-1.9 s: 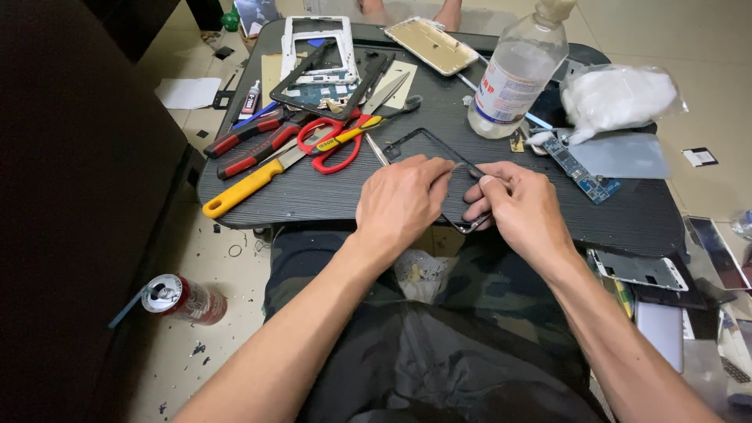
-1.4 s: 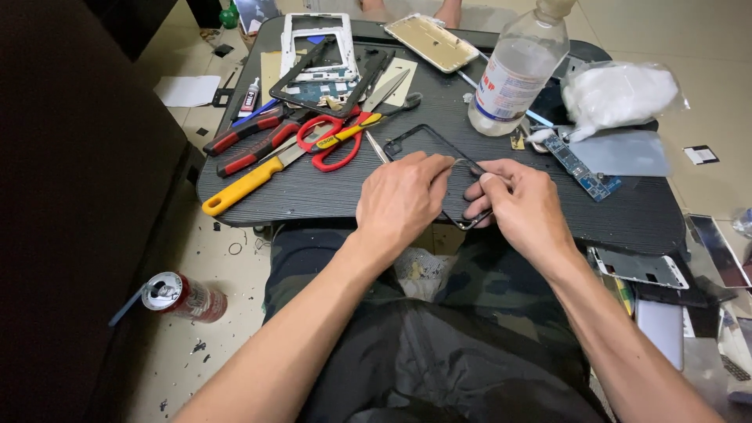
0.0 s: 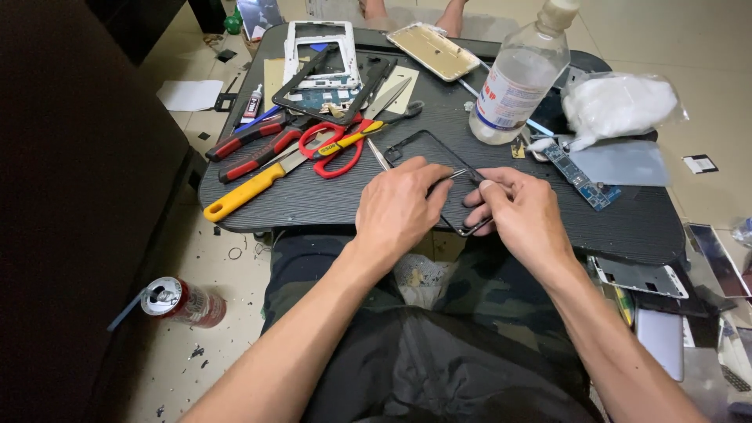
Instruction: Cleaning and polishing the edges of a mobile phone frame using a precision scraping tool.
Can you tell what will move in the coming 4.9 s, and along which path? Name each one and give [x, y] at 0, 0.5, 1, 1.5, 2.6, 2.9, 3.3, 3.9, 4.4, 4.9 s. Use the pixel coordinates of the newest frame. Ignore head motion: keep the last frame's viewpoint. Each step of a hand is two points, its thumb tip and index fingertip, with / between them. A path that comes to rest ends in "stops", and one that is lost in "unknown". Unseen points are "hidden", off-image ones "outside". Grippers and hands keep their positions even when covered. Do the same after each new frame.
black phone frame: [438, 180] [438, 178] [438, 178] [450, 167] [454, 150] [449, 150] [443, 150] [438, 162] stops
thin metal scraping tool: [454, 175] [454, 172] [454, 173] [429, 141] [396, 169] [419, 157] [456, 137] [450, 164] [446, 168] [444, 167]
left hand: [445, 184]/[447, 173] [446, 185]/[447, 174] [445, 184]/[449, 174] [418, 159]/[425, 140] [382, 152]/[363, 138] [383, 142]/[371, 130] [446, 143]/[452, 134] [458, 164]/[455, 158] [453, 168]/[453, 166] [450, 167]/[451, 165]
right hand: [488, 184]/[478, 176] [490, 184]/[481, 176] [489, 184]/[482, 176] [499, 176]/[490, 169] [502, 177]/[494, 170] [499, 175]/[489, 169] [491, 172]/[485, 160] [484, 175]/[475, 176] stops

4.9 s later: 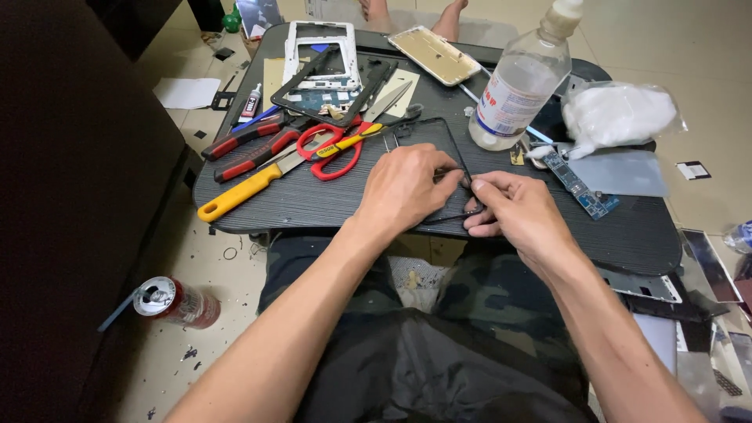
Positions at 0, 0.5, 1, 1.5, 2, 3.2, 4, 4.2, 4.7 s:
black phone frame: [437, 169] [436, 171] [436, 170] [437, 169] [439, 169] [439, 171] [445, 172] [443, 177] [459, 180]
thin metal scraping tool: [445, 173] [446, 172] [445, 171] [443, 169] [448, 169] hidden hidden [455, 165] [447, 143]
left hand: [452, 172]/[452, 171] [452, 170]/[452, 169] [450, 172]/[449, 171] [449, 166]/[447, 167] [453, 170]/[450, 170] [446, 166]/[444, 168] [461, 171]/[455, 171] [461, 169]/[455, 164] [444, 141]/[444, 130]
right hand: [480, 183]/[471, 181] [482, 184]/[473, 180] [479, 181]/[472, 179] [481, 181]/[472, 179] [481, 182]/[474, 178] [482, 183]/[473, 181] [489, 190]/[480, 187] [484, 195]/[473, 197] [499, 180]/[497, 169]

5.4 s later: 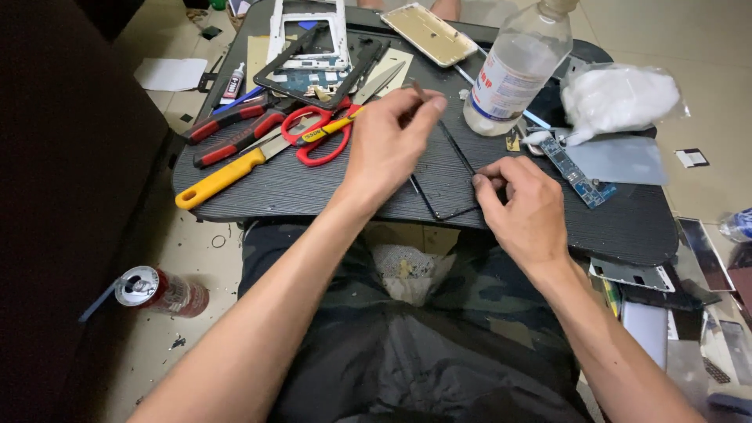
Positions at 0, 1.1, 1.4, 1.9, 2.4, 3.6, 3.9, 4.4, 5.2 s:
thin metal scraping tool: [421, 94] [436, 118] [434, 114] [436, 117] stops
left hand: [438, 108]/[441, 108] [446, 135]/[442, 131] [444, 132]/[442, 128] [442, 132]/[441, 136] [448, 135]/[445, 139] [446, 135]/[442, 139] [457, 132]/[454, 139] [454, 128]/[454, 138] [455, 134]/[451, 134]

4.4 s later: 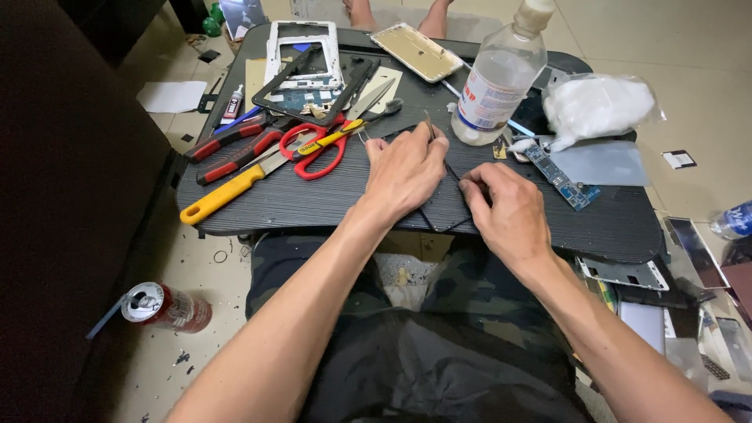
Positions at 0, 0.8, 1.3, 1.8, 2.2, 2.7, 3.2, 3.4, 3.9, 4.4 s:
thin metal scraping tool: [431, 129] [430, 132] [433, 135] [444, 137] [433, 135] stops

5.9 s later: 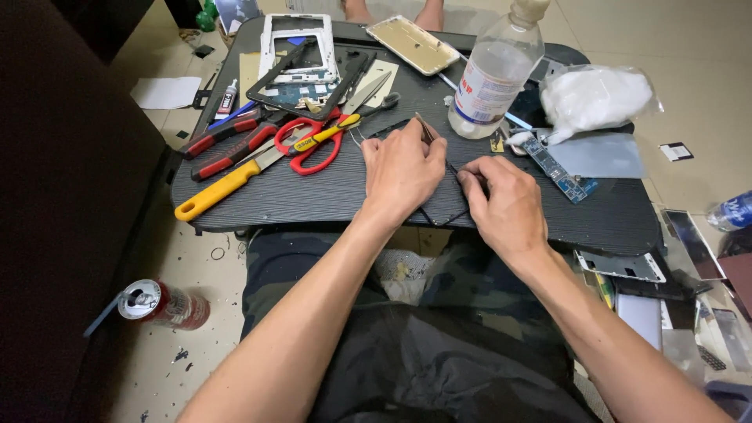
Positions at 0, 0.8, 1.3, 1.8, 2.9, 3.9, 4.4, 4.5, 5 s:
thin metal scraping tool: [427, 132] [441, 131] [434, 133] [440, 164] [445, 181] hidden hidden hidden hidden
left hand: [440, 144]/[434, 146] [459, 143]/[454, 140] [451, 140]/[452, 134] [462, 170]/[461, 165] [456, 192]/[464, 181] [465, 190]/[454, 192] [459, 191]/[449, 202] [462, 192]/[451, 196] [461, 190]/[450, 192]
right hand: [465, 173]/[463, 175] [468, 173]/[470, 171] [512, 187]/[509, 183] [485, 207]/[493, 188] [457, 212]/[479, 188] stops

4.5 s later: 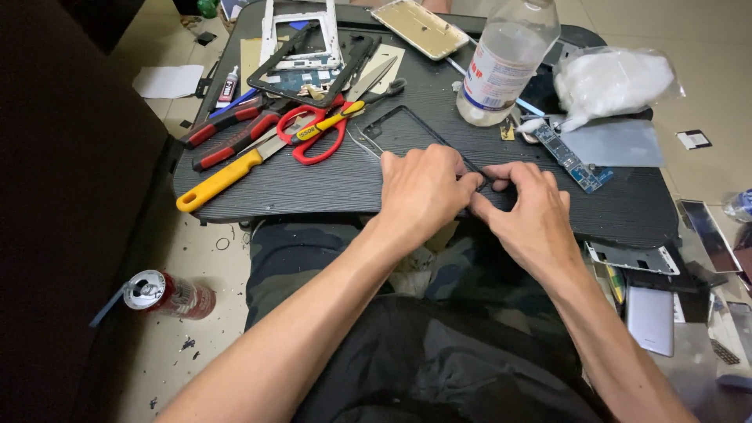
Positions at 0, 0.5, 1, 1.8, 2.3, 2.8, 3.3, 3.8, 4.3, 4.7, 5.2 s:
left hand: [471, 179]/[458, 184] [469, 177]/[458, 179] [469, 171]/[459, 169] [458, 151]/[443, 160] [447, 160]/[441, 155] [452, 159]/[451, 157] stops
right hand: [466, 200]/[487, 175] [464, 199]/[486, 176] [468, 198]/[488, 177] [492, 169]/[502, 170] [486, 167]/[492, 168] [476, 167]/[478, 169] stops

